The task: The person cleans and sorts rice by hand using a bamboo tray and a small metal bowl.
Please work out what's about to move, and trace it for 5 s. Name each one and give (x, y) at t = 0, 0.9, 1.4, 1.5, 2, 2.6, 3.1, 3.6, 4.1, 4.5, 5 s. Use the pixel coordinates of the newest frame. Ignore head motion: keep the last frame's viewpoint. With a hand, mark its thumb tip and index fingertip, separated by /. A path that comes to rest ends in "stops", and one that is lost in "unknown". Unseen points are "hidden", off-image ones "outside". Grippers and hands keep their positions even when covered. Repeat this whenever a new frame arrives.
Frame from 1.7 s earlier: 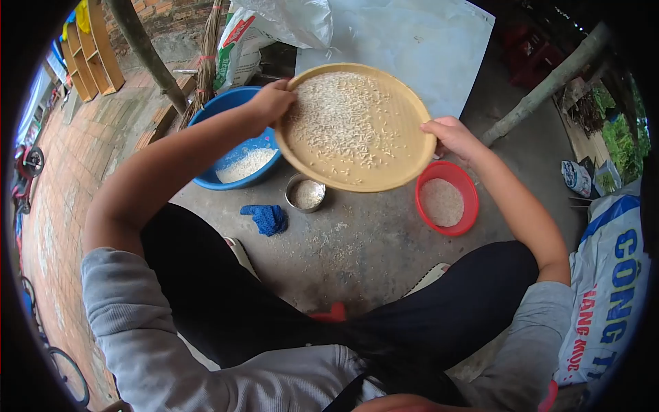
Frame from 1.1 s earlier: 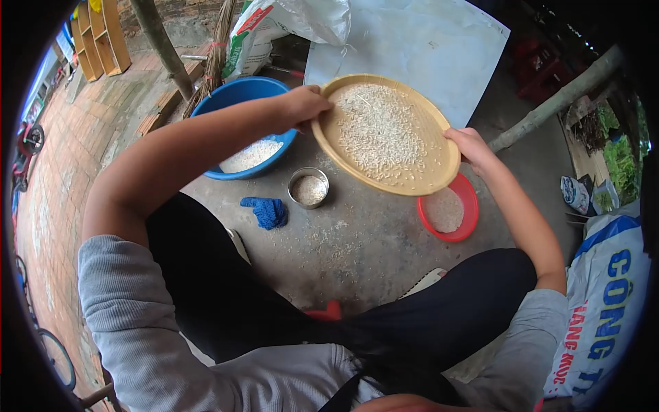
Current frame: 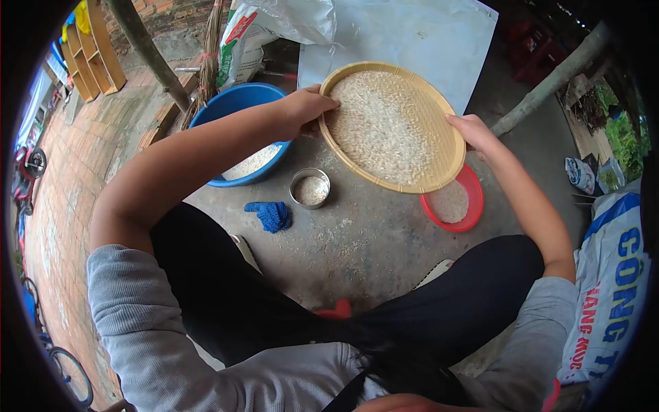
round woven bamboo tray: (391, 127) (370, 123) (359, 117) (380, 125) (386, 137) (370, 122) (394, 130) (371, 122) (354, 115) (360, 124) (391, 127)
left hand: (335, 100)/(335, 100) (314, 91)/(318, 92) (307, 81)/(313, 82) (324, 92)/(324, 96) (334, 108)/(332, 111) (314, 90)/(316, 93) (339, 102)/(339, 104) (315, 91)/(316, 92) (298, 84)/(302, 85) (303, 92)/(305, 97) (333, 105)/(331, 108)
right hand: (443, 116)/(437, 130) (438, 116)/(433, 129) (430, 117)/(432, 134) (442, 117)/(437, 130) (443, 127)/(438, 138) (440, 119)/(434, 132) (448, 119)/(441, 128) (440, 119)/(435, 129) (428, 115)/(421, 128) (430, 122)/(424, 136) (446, 115)/(439, 125)

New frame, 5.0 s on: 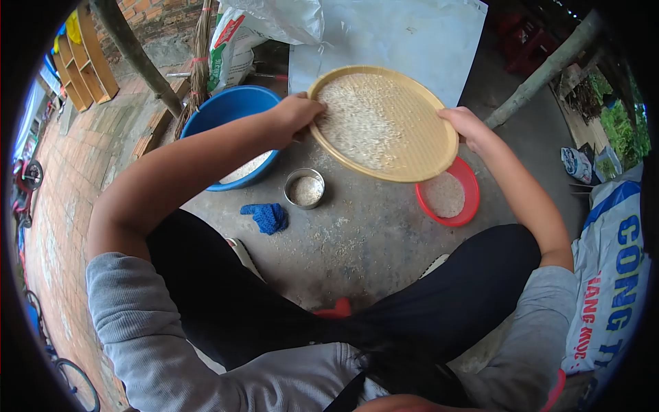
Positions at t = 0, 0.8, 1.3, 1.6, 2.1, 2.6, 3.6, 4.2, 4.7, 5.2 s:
round woven bamboo tray: (382, 124) (383, 128) (364, 130) (380, 135) (364, 134) (350, 123) (385, 146) (367, 136) (367, 134) (341, 129)
left hand: (322, 104)/(321, 107) (327, 103)/(326, 110) (307, 102)/(309, 108) (326, 108)/(323, 114) (306, 109)/(305, 113) (298, 92)/(302, 94) (328, 126)/(326, 131) (303, 119)/(293, 130) (311, 110)/(303, 119) (287, 103)/(286, 109)
right hand: (437, 110)/(430, 119) (433, 119)/(428, 128) (427, 128)/(423, 138) (432, 127)/(428, 138) (430, 133)/(426, 140) (426, 126)/(420, 134) (441, 139)/(440, 147) (440, 135)/(433, 140) (427, 133)/(423, 139) (414, 128)/(411, 137)

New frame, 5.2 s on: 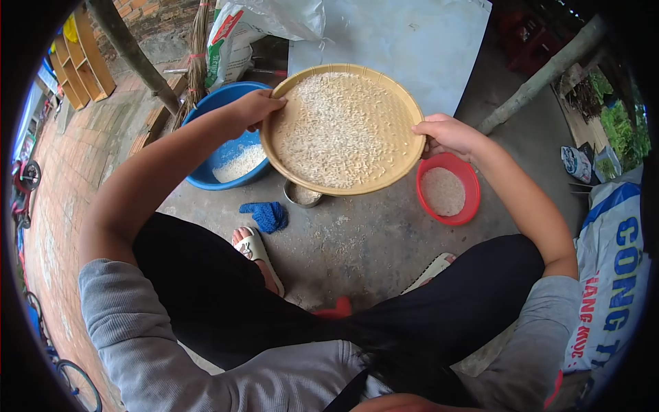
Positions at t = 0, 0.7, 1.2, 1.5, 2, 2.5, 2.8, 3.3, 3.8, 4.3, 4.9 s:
round woven bamboo tray: (343, 129) (350, 134) (373, 141) (374, 136) (369, 167) (364, 169) stops
left hand: (287, 102)/(287, 108) (288, 102)/(287, 111) (319, 115)/(302, 131) (332, 115)/(319, 128) (332, 162)/(328, 159) (360, 161)/(349, 145) (361, 159)/(347, 143) (379, 173)/(381, 158) (378, 177)/(373, 177) (357, 140)/(356, 150) (347, 135)/(345, 154)
right hand: (419, 129)/(415, 138) (425, 134)/(418, 143) (439, 139)/(437, 147) (423, 145)/(422, 145) (408, 174)/(413, 165) (376, 181)/(387, 168) (377, 183)/(385, 170) (377, 184)/(383, 170) (378, 184)/(386, 173) (379, 179)/(379, 179) (349, 168)/(340, 162)

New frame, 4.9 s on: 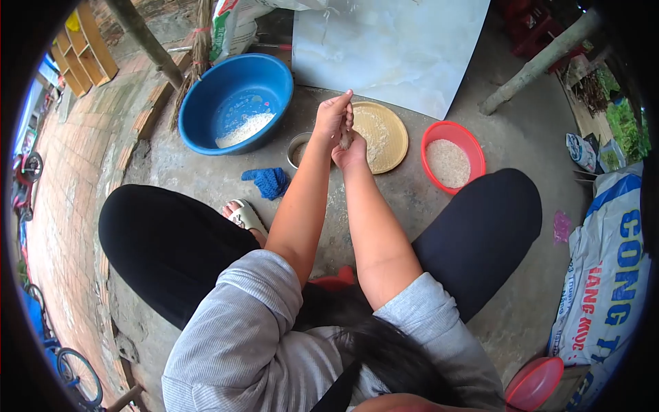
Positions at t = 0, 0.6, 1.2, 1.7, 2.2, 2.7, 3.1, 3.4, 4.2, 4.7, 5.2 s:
left hand: (350, 92)/(348, 110) (280, 109)/(294, 119) (294, 152)/(285, 148) (342, 114)/(330, 103) (390, 146)/(383, 122) (387, 121)/(386, 112) (386, 114)/(377, 116) (362, 93)/(365, 100) (357, 64)/(349, 85) (320, 74)/(329, 87) (288, 97)/(300, 105)
right hand: (353, 131)/(344, 124) (327, 132)/(326, 142) (354, 144)/(353, 149) (380, 162)/(392, 150) (389, 157)/(400, 145) (383, 149)/(389, 139) (385, 150)/(389, 140) (384, 147)/(390, 140) (361, 112)/(346, 109) (322, 110)/(316, 111) (305, 125)/(296, 137)

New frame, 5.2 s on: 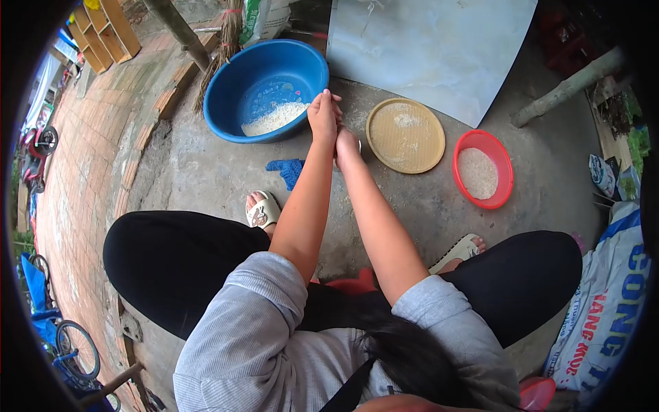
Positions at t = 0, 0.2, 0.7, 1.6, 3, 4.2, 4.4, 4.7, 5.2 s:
left hand: (327, 90)/(339, 100) (316, 91)/(328, 96) (330, 95)/(337, 97) (407, 139)/(397, 121) (413, 135)/(413, 134) (381, 135)/(380, 118) (402, 157)/(394, 130) (415, 146)/(402, 120) (429, 125)/(421, 107)
right hand: (341, 121)/(330, 133) (344, 116)/(337, 132) (358, 129)/(355, 126) (413, 160)/(413, 157) (425, 146)/(417, 146) (391, 140)/(391, 132) (416, 158)/(419, 150) (413, 165)/(417, 153) (414, 164)/(416, 153)

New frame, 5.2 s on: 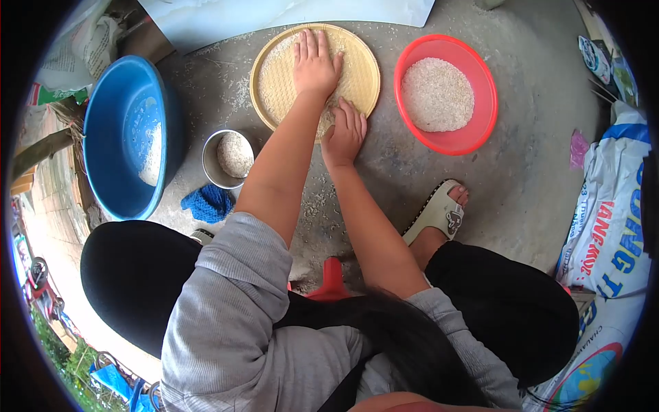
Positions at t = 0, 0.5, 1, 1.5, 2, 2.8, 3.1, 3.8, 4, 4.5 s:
left hand: (342, 52)/(318, 31) (336, 76)/(338, 68) (295, 117)/(295, 109) (241, 162)/(246, 144) (162, 154)/(168, 136) (323, 125)/(298, 91) (330, 96)/(309, 68) (352, 57)/(346, 38) (350, 62)/(354, 53) (326, 91)/(330, 83)
right hand: (337, 126)/(334, 108) (334, 124)/(332, 110) (327, 106)/(326, 99) (259, 120)/(248, 120) (214, 172)/(218, 150) (331, 129)/(339, 110) stops

